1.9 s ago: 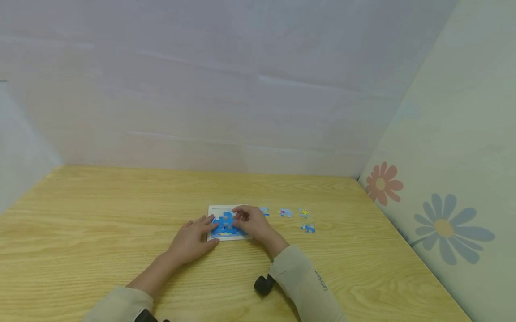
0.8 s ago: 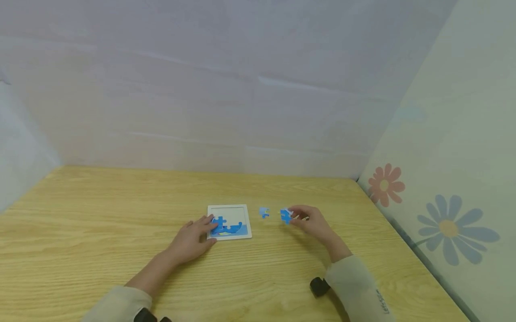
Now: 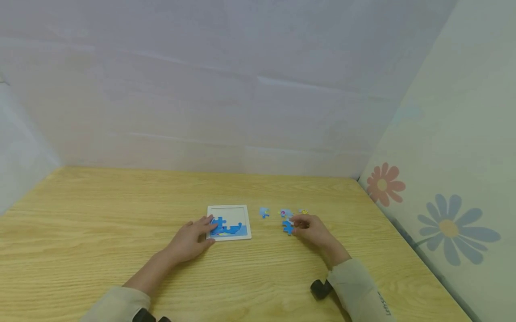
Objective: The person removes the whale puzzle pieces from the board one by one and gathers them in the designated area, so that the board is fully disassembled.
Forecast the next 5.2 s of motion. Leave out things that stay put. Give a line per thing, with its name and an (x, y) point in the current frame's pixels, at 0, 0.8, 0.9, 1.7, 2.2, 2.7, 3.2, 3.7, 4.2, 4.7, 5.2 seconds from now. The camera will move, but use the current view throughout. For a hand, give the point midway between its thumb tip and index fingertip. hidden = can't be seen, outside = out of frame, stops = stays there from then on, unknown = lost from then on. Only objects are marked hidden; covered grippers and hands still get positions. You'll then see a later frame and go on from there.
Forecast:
right hand: (285, 226) (284, 227) (285, 226) (281, 218) (254, 214) (224, 216) (216, 221) stops

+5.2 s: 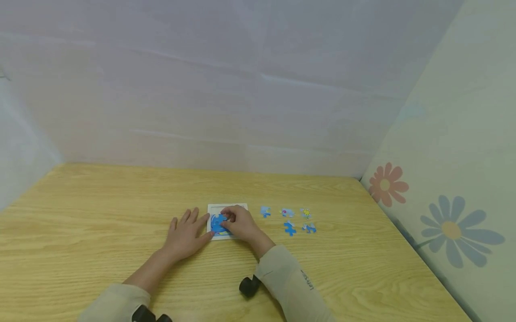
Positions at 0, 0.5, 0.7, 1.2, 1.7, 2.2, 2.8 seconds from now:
blue whale-head puzzle piece: (218, 219) (217, 215) (217, 213) (240, 212) (269, 217) (279, 223) (276, 228)
right hand: (214, 219) (213, 214) (214, 213) (236, 211) (264, 216) (274, 225) (270, 228)

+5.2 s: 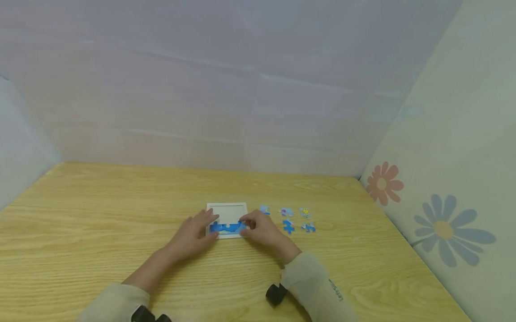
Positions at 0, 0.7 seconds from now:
left hand: (211, 225) (219, 236)

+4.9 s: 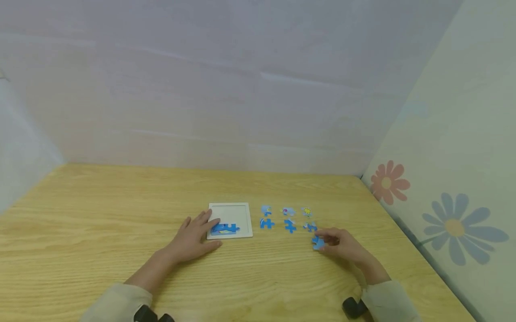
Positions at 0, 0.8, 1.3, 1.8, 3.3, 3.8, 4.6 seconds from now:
right hand: (311, 242) (305, 230) (269, 216) (241, 217) (225, 229) stops

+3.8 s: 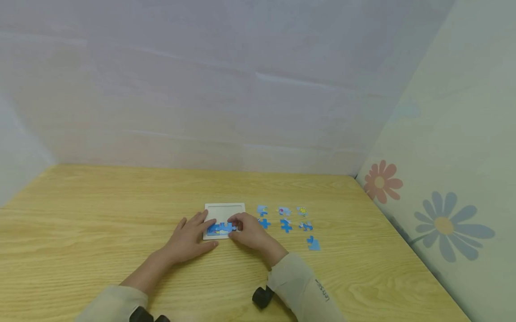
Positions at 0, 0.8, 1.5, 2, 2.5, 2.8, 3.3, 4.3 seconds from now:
blue whale-belly puzzle piece: (227, 228) (227, 227) (251, 223) (279, 225) (291, 233) (292, 235) (292, 241) (289, 242)
right hand: (221, 228) (221, 227) (245, 224) (273, 225) (285, 233) (288, 236) (287, 241) (287, 234)

